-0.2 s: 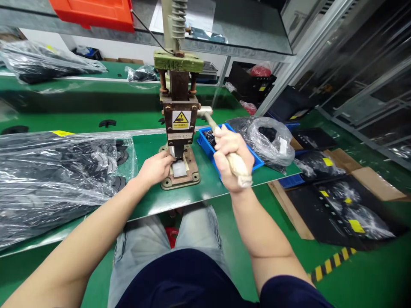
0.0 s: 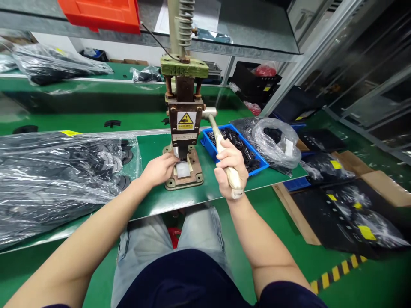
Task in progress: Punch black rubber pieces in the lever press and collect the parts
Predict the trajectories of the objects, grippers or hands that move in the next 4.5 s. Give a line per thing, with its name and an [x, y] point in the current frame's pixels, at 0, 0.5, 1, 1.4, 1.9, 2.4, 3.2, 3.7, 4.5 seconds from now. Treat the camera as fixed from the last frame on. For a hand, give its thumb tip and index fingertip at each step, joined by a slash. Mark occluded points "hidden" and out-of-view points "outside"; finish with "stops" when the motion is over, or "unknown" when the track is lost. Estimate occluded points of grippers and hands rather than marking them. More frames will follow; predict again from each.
curved black rubber piece: [128, 157] [129, 155] [140, 160] [153, 157] [160, 158] [168, 157] [178, 162] [182, 160] [182, 160]
curved black rubber piece: [124, 181] [124, 181] [124, 181] hidden hidden hidden hidden hidden [137, 177]
left hand: [175, 163]/[180, 162] [133, 159]/[129, 153] [141, 165]/[140, 158] [153, 161]/[146, 161] [162, 165]/[156, 161] [168, 163]/[159, 162] [184, 158]/[175, 157] [175, 159]/[171, 157] [138, 185]/[130, 182]
right hand: [217, 168]/[219, 167] [219, 176]/[222, 174] stops

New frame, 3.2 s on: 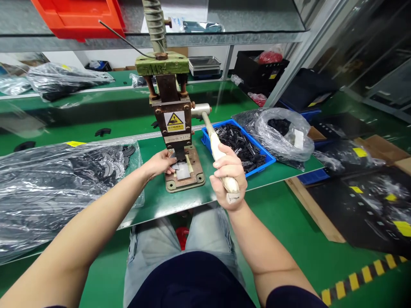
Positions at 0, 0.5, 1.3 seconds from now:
left hand: [182, 159]/[173, 159] [172, 161]/[168, 159] [139, 189]/[131, 187]

